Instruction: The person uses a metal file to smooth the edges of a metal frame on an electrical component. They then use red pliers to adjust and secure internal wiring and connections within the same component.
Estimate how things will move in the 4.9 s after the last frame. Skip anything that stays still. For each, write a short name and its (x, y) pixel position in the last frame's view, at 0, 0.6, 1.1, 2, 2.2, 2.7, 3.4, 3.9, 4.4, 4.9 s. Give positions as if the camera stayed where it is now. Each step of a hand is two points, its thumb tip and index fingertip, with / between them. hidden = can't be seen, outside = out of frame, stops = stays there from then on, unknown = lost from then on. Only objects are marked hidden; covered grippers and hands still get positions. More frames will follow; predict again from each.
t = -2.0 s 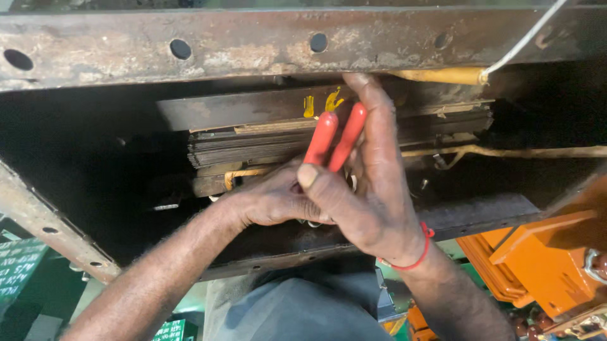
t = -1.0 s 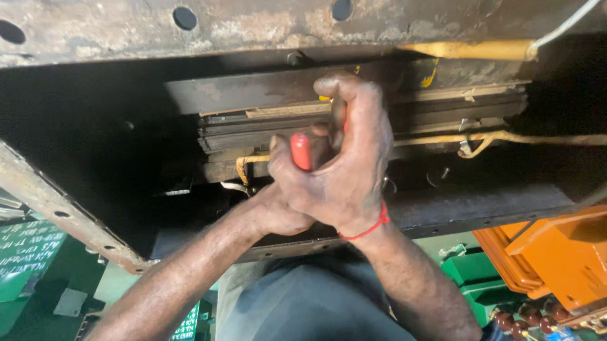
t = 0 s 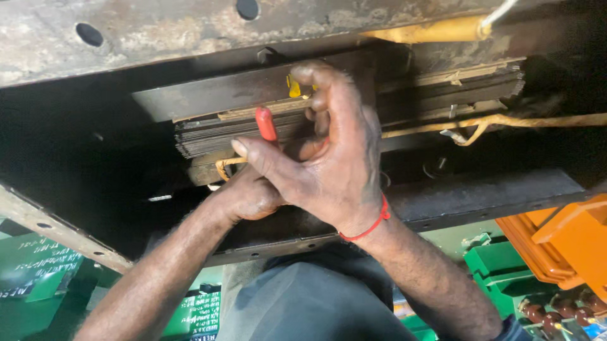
red-handled pliers: (277, 142) (286, 145) (310, 166) (305, 144) (334, 158) (476, 246) (367, 249) (375, 255) (380, 259) (386, 284)
short paper-wrapped wire lead: (352, 181) (352, 181) (352, 181) (352, 181) (352, 181) (352, 181) (352, 181) (352, 181) (373, 179) (390, 178)
left hand: (306, 196)/(325, 148) (320, 173)/(322, 134) (317, 173)/(318, 128) (290, 122)/(311, 113) (276, 129)/(302, 119) (312, 222)/(305, 192) (313, 209)/(315, 189) (317, 204)/(326, 173) (389, 178)/(380, 177) (383, 171)/(380, 165)
right hand: (242, 150)/(300, 75) (268, 132)/(295, 95) (285, 190)/(297, 72) (278, 157)/(277, 96) (308, 172)/(319, 32) (503, 310)/outside (414, 277)/(415, 278) (415, 290)/(402, 281) (427, 291)/(421, 274) (440, 314)/(427, 293)

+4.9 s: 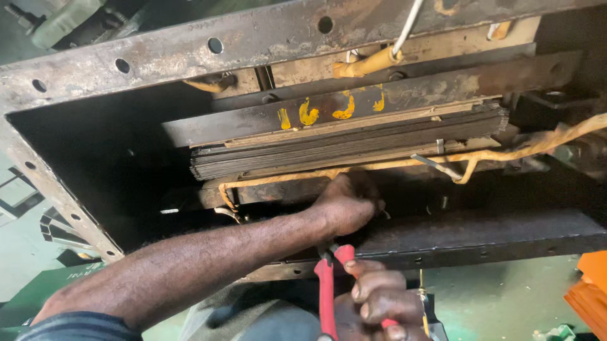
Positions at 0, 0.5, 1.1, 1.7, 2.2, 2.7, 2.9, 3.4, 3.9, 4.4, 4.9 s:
red-handled pliers: (341, 289) (433, 269) (392, 226) (380, 203) (403, 187) (367, 209) (344, 210) (280, 181) (249, 180) (278, 176) (408, 261)
short paper-wrapped wire lead: (382, 210) hidden hidden hidden (332, 202) (320, 216) (314, 211) (321, 213) (326, 214) (331, 215) (344, 207)
left hand: (378, 205)/(377, 201) (365, 208)/(354, 213) (324, 229)/(323, 220) (337, 228)/(332, 225) (344, 220)/(342, 216) (293, 226)/(304, 216) (296, 221)/(306, 210) (306, 217)/(307, 216) (305, 217)/(311, 214) (298, 225)/(316, 218) (292, 221)/(307, 214)
right hand: (392, 324)/(385, 304) (519, 322)/(574, 254) (419, 287)/(459, 182) (397, 247)/(404, 146) (450, 195)/(445, 164) (374, 215)/(387, 175) (331, 210)/(345, 182) (269, 187)/(273, 165) (247, 190)/(247, 169) (272, 194)/(263, 171) (435, 312)/(514, 258)

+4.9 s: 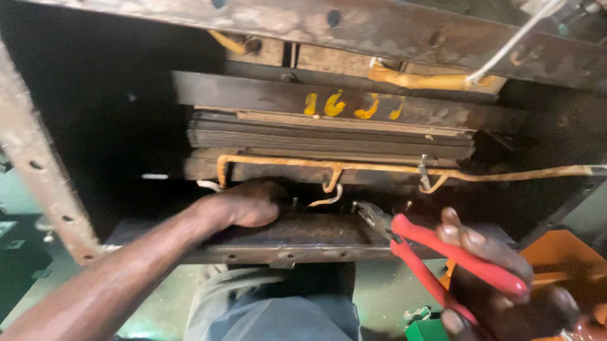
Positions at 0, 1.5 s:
red-handled pliers: (432, 256) (536, 261)
wire lead with bare silver end: (425, 178) (381, 189)
left hand: (278, 205)/(290, 200) (339, 203)/(331, 195)
right hand: (445, 297)/(535, 261) (569, 308)/outside

